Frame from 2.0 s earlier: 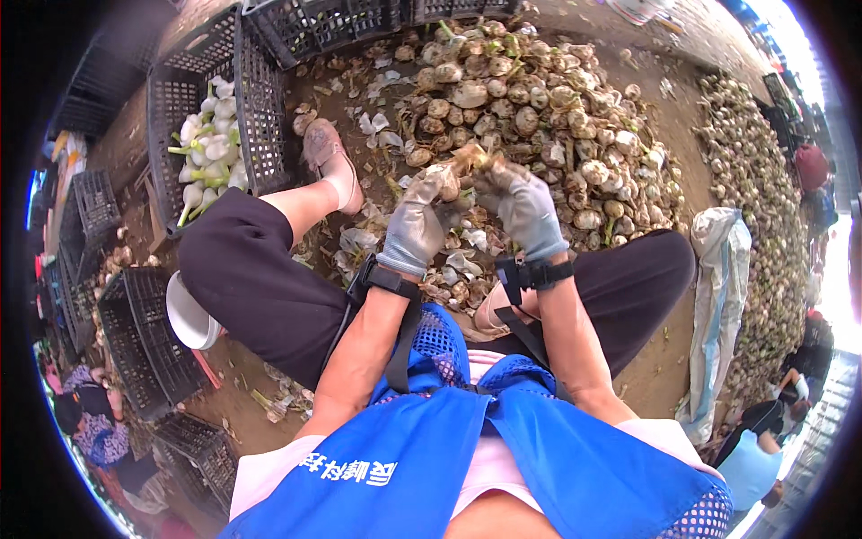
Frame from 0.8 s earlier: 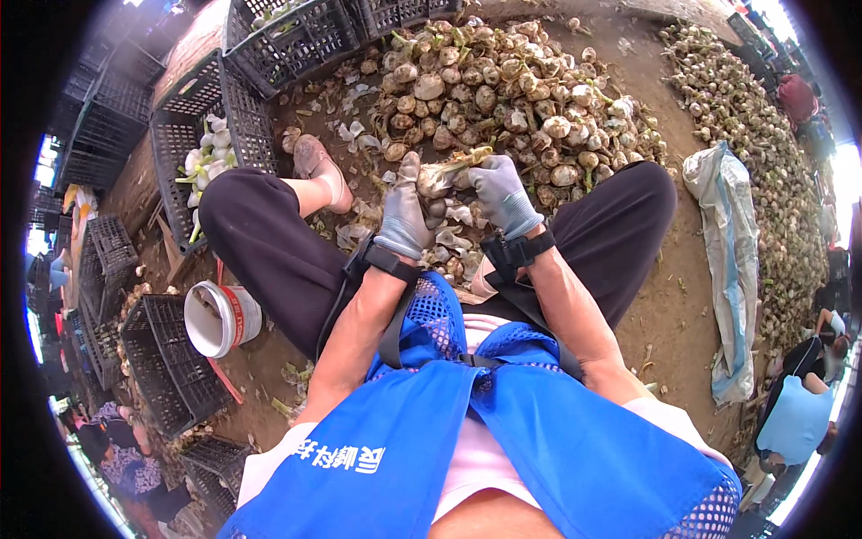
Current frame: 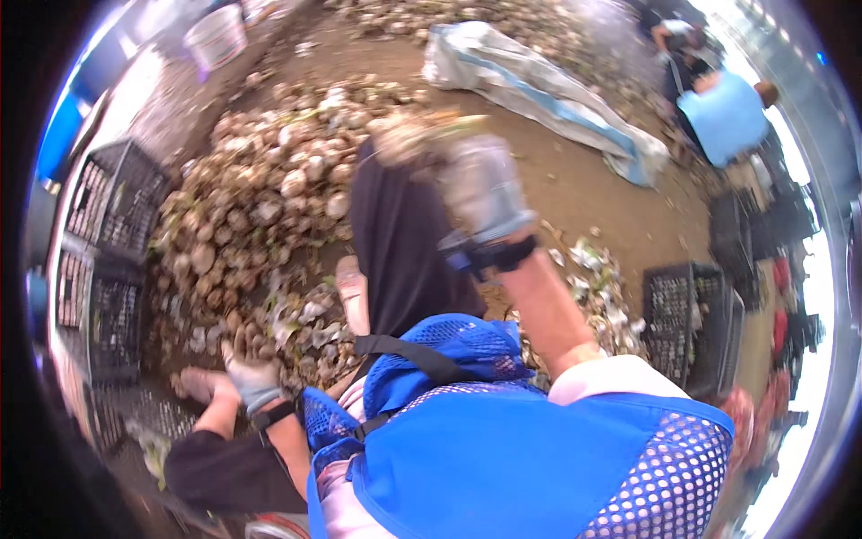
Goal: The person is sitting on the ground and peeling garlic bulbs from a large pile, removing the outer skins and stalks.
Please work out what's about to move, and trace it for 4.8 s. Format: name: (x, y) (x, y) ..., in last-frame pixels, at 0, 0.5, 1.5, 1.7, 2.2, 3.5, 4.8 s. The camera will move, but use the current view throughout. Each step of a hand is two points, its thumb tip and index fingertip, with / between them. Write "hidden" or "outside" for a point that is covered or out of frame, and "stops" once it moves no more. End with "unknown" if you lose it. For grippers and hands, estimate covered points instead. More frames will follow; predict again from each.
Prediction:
garlic bulb with green stalk: hidden hidden (241, 349) (234, 344) (231, 368) (241, 344) (249, 346)
left hand: (220, 342)/(238, 324) (236, 338)/(248, 333) (227, 358)/(234, 341) (224, 342)/(223, 329) (234, 362)/(223, 357) (218, 348)/(231, 336) (227, 342)/(247, 331)
right hand: (453, 168)/(440, 159) (670, 222)/(665, 216) (240, 346)/(228, 327) (244, 293)/(240, 287) (275, 307)/(275, 299) (236, 316)/(235, 319) (261, 326)/(252, 328)

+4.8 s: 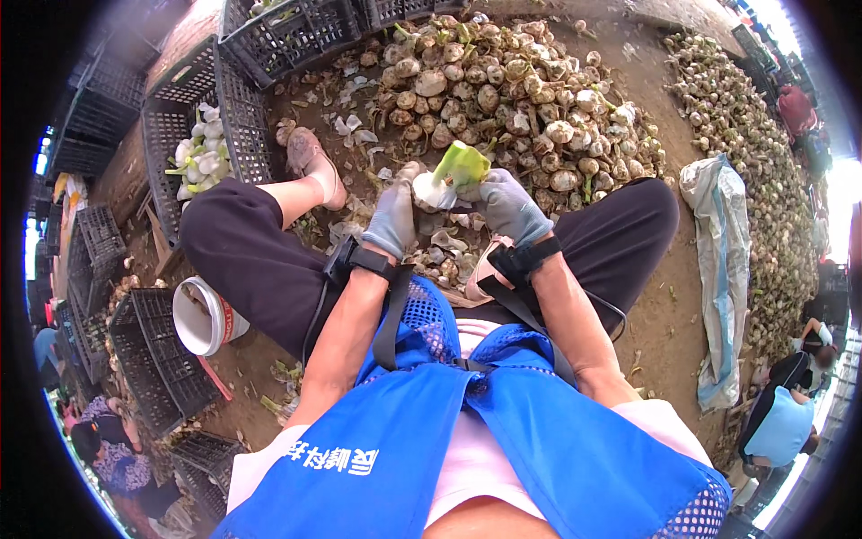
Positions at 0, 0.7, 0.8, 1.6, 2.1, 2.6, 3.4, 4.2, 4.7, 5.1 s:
garlic bulb with green stalk: (430, 191) (441, 205) (436, 194) (395, 180) (378, 197) hidden hidden hidden hidden hidden
large garlic bulb with green stalk: (430, 84) (430, 84) (430, 84) (430, 84) (430, 84) (429, 112) (429, 181) (418, 189) (420, 173) (432, 196)
left hand: (416, 167)/(441, 180) (430, 188)/(428, 184) (421, 173)/(430, 173) (373, 166)/(371, 165) (352, 182)/(368, 178) (356, 179)/(374, 175) (421, 168)/(426, 149) (388, 164)/(423, 166) (403, 158)/(421, 152) (445, 178)/(439, 167)
right hand: (461, 193)/(450, 185) (473, 188)/(463, 182) (466, 194)/(464, 187) (457, 233)/(453, 226) (446, 139)/(448, 127) (430, 87)/(423, 79) (456, 156)/(450, 157) (459, 179)/(450, 166) (466, 190)/(454, 182) (456, 206)/(444, 199)

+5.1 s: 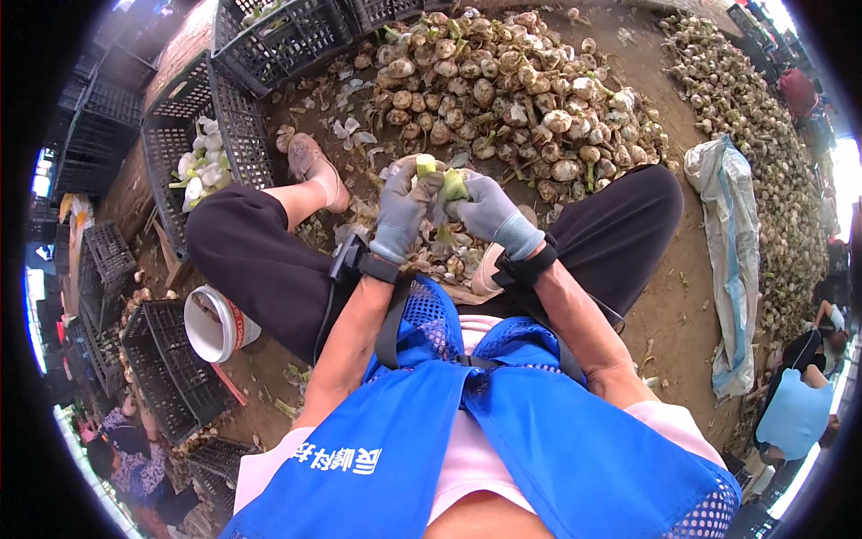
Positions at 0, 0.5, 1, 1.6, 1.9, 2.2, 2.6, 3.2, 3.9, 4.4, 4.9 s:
large garlic bulb with green stalk: (431, 193) (412, 185) (408, 184) (412, 192) (402, 191) (383, 186) (199, 164) hidden hidden hidden hidden
garlic bulb with thick green stalk: hidden hidden hidden hidden hidden hidden hidden (374, 125) (425, 167) (433, 163) (436, 176)
left hand: (441, 175)/(436, 164) (375, 160)/(403, 159) (379, 164)/(398, 161) (386, 168)/(387, 174) (381, 164)/(378, 170) (357, 171)/(368, 163) (238, 191)/(261, 162) (354, 162)/(371, 154) (406, 158)/(418, 141) (404, 155)/(424, 138) (434, 193)/(434, 147)
right hand: (454, 201)/(442, 196) (444, 234)/(446, 225) (452, 152)/(447, 123) (466, 166)/(458, 165) (448, 195)/(444, 165) (442, 262)/(445, 255) (436, 133)/(440, 121) (383, 122)/(377, 99) (458, 152)/(449, 150) (469, 148)/(458, 146) (464, 151)/(457, 149)

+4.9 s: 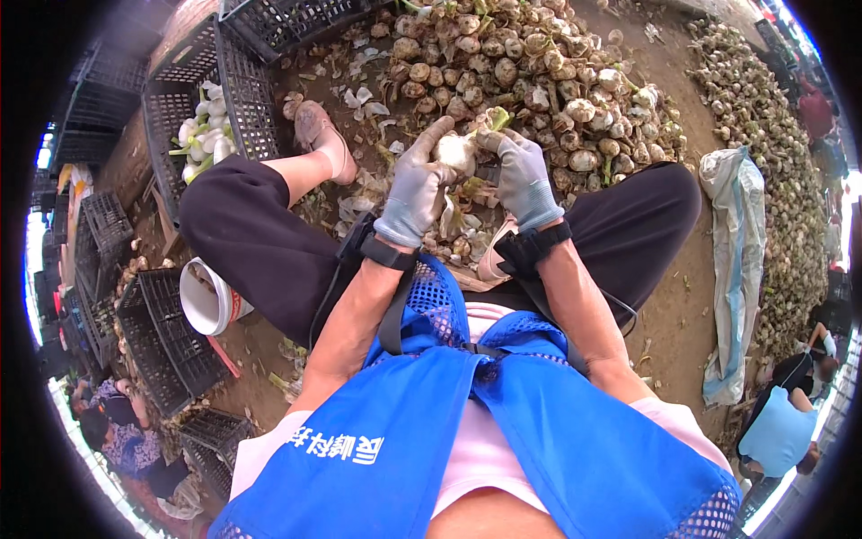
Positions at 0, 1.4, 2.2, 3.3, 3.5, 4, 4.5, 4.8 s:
garlic bulb with thick green stalk: (454, 156) (444, 141) (435, 154) (451, 172) (424, 139) (427, 161) (438, 156) (444, 156)
left hand: (451, 174)/(454, 126) (449, 146)/(438, 117) (411, 130)/(446, 151) (429, 139)/(444, 141) (386, 127)/(412, 122) (418, 138)/(430, 133) (419, 136)/(432, 133) (434, 136)/(437, 131)
right hand: (486, 132)/(478, 129) (488, 129)/(477, 124) (473, 153)/(462, 137) (482, 158)/(482, 156) (454, 221)/(451, 213) (461, 159)/(453, 152) (466, 152)/(461, 147) (467, 154)/(471, 134)

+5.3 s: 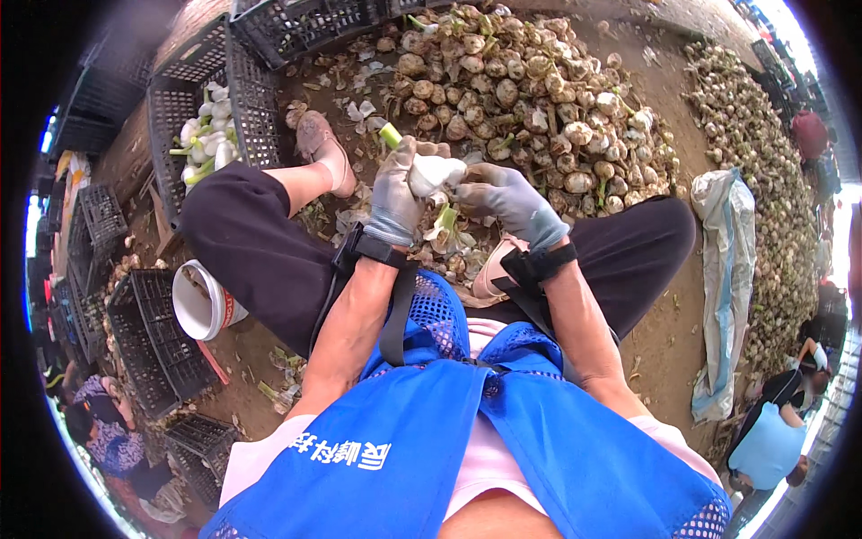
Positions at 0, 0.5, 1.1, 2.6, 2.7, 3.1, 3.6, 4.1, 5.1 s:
garlic bulb with thick green stalk: (430, 175) (426, 168) (216, 127) hidden hidden hidden hidden hidden hidden
small garlic bulb with thin stalk: hidden hidden hidden (450, 172) (451, 172) (442, 165) (432, 181) (451, 190) (446, 174)
left hand: (403, 142)/(429, 145) (403, 152)/(420, 148) (241, 155)/(266, 132) (441, 149)/(445, 159) (443, 149)/(447, 159) (463, 160)/(442, 148) (429, 157)/(445, 154) (464, 172)/(477, 167) (443, 161)/(451, 154)
right hand: (465, 188)/(456, 184) (465, 194)/(463, 186) (465, 161)/(473, 153) (480, 159)/(467, 159) (479, 158)/(466, 159) (474, 158)/(461, 159) (495, 156)/(484, 145) (462, 194)/(457, 159) (478, 155)/(472, 156)

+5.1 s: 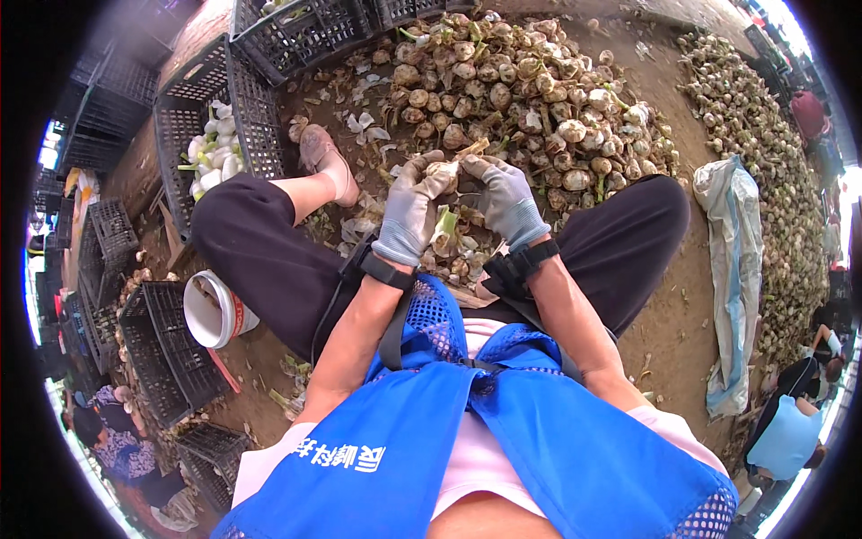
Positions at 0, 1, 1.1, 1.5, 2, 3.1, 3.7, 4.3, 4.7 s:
left hand: (434, 164)/(442, 157) (433, 165)/(434, 153) (443, 162)/(440, 146) (412, 166)/(442, 173) (416, 161)/(447, 167) (422, 154)/(444, 149) (438, 153)/(444, 152) (415, 150)/(422, 148) (436, 157)/(443, 160)
right hand: (468, 156)/(464, 157) (463, 158)/(458, 153) (465, 160)/(459, 154) (458, 171)/(452, 165) (467, 176)/(458, 168) (476, 170)/(474, 156) (475, 163)/(470, 165) (469, 184)/(463, 172) (465, 181)/(464, 153)

